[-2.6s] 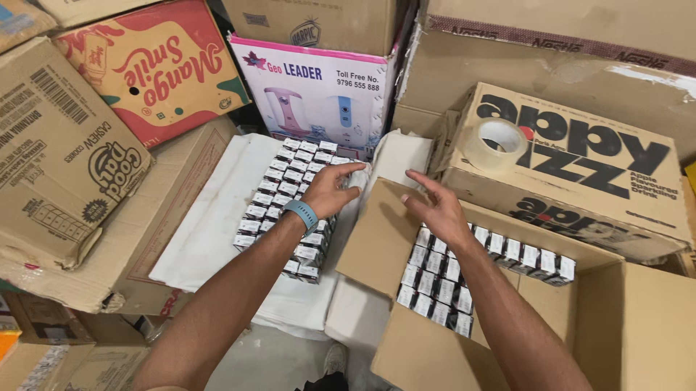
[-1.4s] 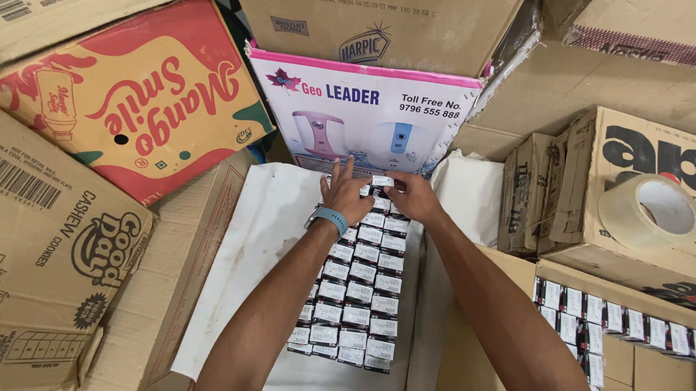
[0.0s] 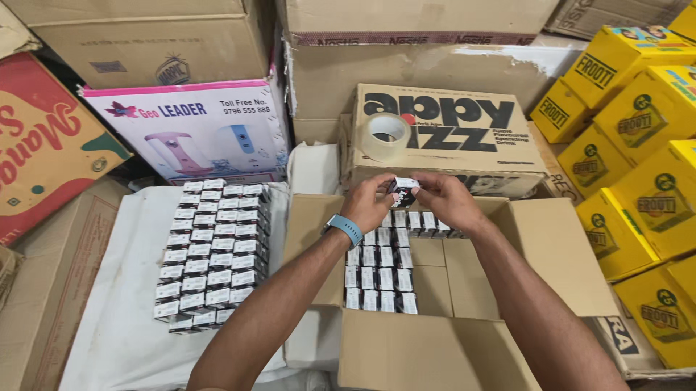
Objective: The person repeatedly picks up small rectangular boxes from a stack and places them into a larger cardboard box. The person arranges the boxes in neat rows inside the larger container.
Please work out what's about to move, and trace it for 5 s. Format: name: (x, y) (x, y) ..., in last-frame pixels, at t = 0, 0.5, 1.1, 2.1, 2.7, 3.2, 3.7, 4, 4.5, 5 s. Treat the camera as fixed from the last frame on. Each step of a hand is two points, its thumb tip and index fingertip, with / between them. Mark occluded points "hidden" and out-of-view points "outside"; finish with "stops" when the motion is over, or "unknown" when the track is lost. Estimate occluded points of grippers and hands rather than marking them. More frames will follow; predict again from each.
small black and white box: (405, 190) (483, 223) (490, 230) stops
small black and white box: hidden hidden hidden hidden hidden (248, 204) (248, 204) (248, 204) (250, 191) (238, 178)
left hand: (394, 192)/(393, 174) (486, 236)/(484, 218) (503, 253)/(496, 235) (485, 242)/(489, 224) (379, 227)/(383, 197) (276, 231)/(279, 202) (220, 220)/(221, 193) (229, 209)/(231, 189) (235, 203)/(241, 190) (233, 185)/(236, 160)
right hand: (414, 192)/(409, 177) (488, 235)/(490, 212) (515, 228)/(498, 217) (515, 204)/(509, 192) (438, 209)/(433, 187) (332, 207)/(328, 185) (271, 204)/(265, 186) (251, 196)/(249, 181) (255, 195)/(246, 181) (246, 181)/(237, 166)

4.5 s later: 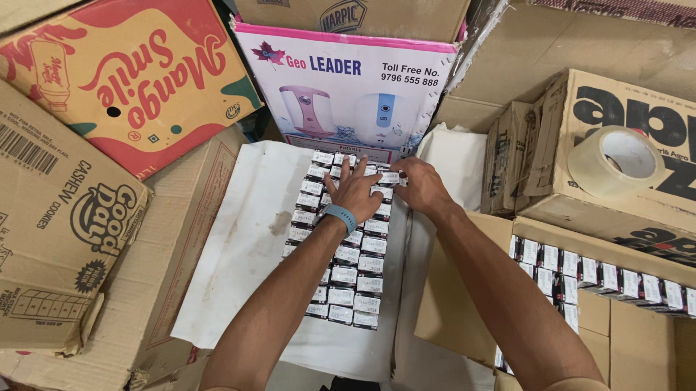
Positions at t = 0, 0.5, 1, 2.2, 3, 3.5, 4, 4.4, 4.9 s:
small black and white box: (389, 179) (393, 168) (474, 189) (607, 305) (586, 298) stops
left hand: (377, 195)/(382, 178) (387, 177)/(396, 146) (473, 203)/(481, 177) (627, 343)/(634, 325) (616, 346)/(618, 327) (617, 336)/(613, 312) (574, 306)/(578, 269) (434, 254)/(439, 222) (375, 211)/(382, 195)
right hand: (397, 188)/(389, 167) (407, 178)/(400, 156) (500, 204)/(499, 176) (655, 351)/(645, 308) (627, 344)/(625, 298) (650, 355)/(656, 302) (650, 321)/(653, 270) (515, 253)/(518, 214) (419, 206)/(410, 185)

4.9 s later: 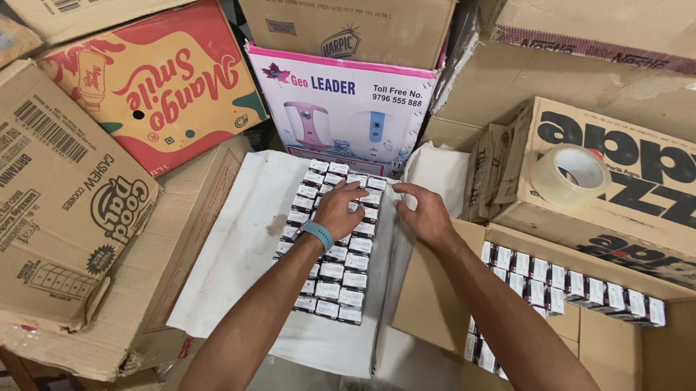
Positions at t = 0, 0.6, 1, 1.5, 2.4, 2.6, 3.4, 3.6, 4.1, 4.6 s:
small black and white box: (371, 198) (368, 192) (371, 191) (414, 185) (626, 307) (629, 327) (584, 313) (581, 311) (572, 311) (572, 311)
left hand: (362, 209)/(369, 195) (359, 210)/(365, 197) (362, 200)/(365, 186) (430, 196)/(413, 176) (647, 328)/(644, 298) (656, 357)/(645, 321) (586, 328)/(586, 310) (584, 325)/(585, 309) (585, 311)/(588, 291) (440, 256)/(449, 231)
right hand: (399, 204)/(392, 185) (380, 203)/(369, 189) (376, 199)/(377, 180) (424, 203)/(427, 180) (648, 339)/(660, 311) (647, 357)/(653, 326) (601, 339)/(604, 325) (598, 339)/(605, 327) (610, 322)/(609, 304) (505, 275)/(501, 241)

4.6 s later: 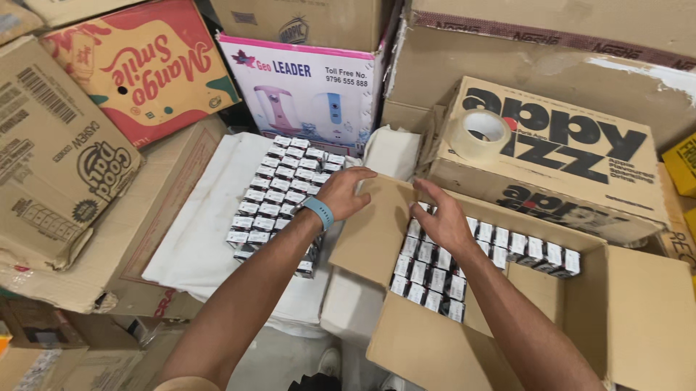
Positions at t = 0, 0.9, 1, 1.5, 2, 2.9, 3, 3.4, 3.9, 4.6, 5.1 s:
small black and white box: hidden (312, 168) (312, 167) (318, 167) (335, 145) (520, 222) (533, 234) (532, 261) (514, 263) (507, 261) (507, 261)
left hand: (367, 195)/(376, 176) (304, 188)/(309, 173) (306, 186)/(310, 172) (309, 172)/(316, 160) (322, 144)/(331, 128) (507, 217)/(528, 204) (520, 228)/(538, 216) (518, 252)/(532, 249) (511, 263)/(521, 254) (506, 250)/(517, 244) (432, 211)/(444, 197)
right hand: (415, 206)/(415, 181) (324, 180)/(314, 170) (324, 178)/(314, 169) (325, 170)/(321, 158) (343, 150)/(338, 132) (525, 240)/(542, 212) (534, 251)/(557, 222) (532, 276)/(548, 252) (514, 276)/(524, 253) (532, 278)/(533, 261) (487, 236)/(493, 211)

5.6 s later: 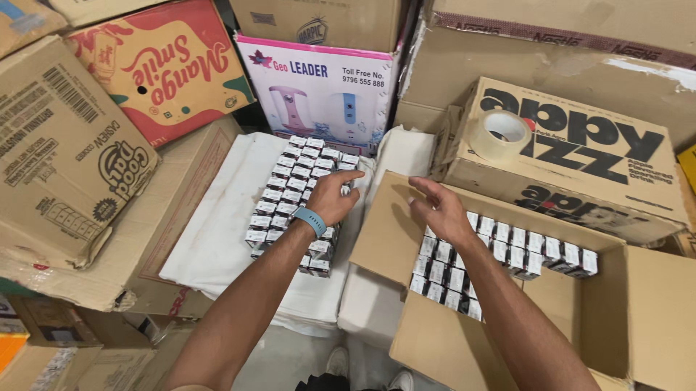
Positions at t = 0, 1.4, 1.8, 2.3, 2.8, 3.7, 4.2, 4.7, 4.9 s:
small black and white box: hidden (334, 185) (339, 164) (400, 156) (531, 198) (562, 270) (557, 271) (561, 268) (546, 269)
left hand: (354, 189)/(364, 174) (322, 187)/(330, 177) (332, 165)/(331, 150) (395, 162)/(398, 140) (526, 205)/(535, 184) (550, 269)/(562, 260) (551, 283)/(555, 263) (534, 261)/(553, 255) (527, 250)/(549, 232)
right hand: (414, 203)/(410, 178) (339, 189)/(335, 176) (342, 172)/(346, 154) (403, 169)/(411, 149) (537, 216)/(553, 198) (560, 283)/(577, 269) (554, 282)/(575, 272) (567, 276)/(577, 262) (558, 262)/(569, 239)

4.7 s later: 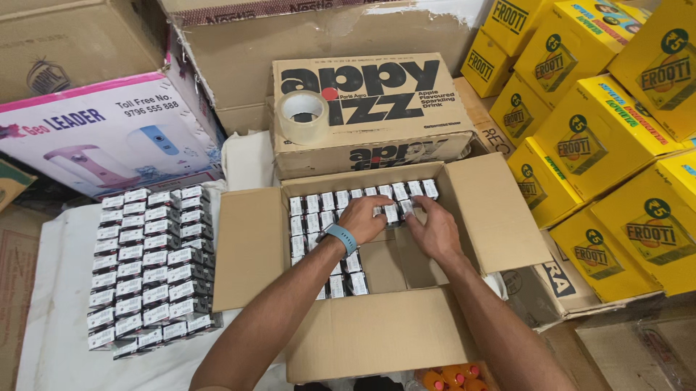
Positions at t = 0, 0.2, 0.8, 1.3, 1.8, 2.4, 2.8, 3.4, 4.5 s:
small black and white box: hidden hidden hidden (148, 269) (155, 259) (145, 243) (166, 213) (324, 192) (428, 208)
left hand: (379, 217)/(393, 202) (360, 215)/(374, 189) (216, 222)/(227, 189) (121, 267)/(130, 238) (151, 284)/(159, 264) (145, 253)/(149, 234) (163, 220)/(169, 198) (312, 197)/(325, 173) (430, 220)/(423, 210)
right hand: (408, 215)/(413, 199) (394, 209)/(396, 184) (281, 214)/(278, 182) (188, 246)/(173, 222) (178, 266)/(157, 262) (158, 248)/(142, 233) (187, 218)/(171, 202) (338, 201)/(330, 180) (434, 221)/(429, 195)

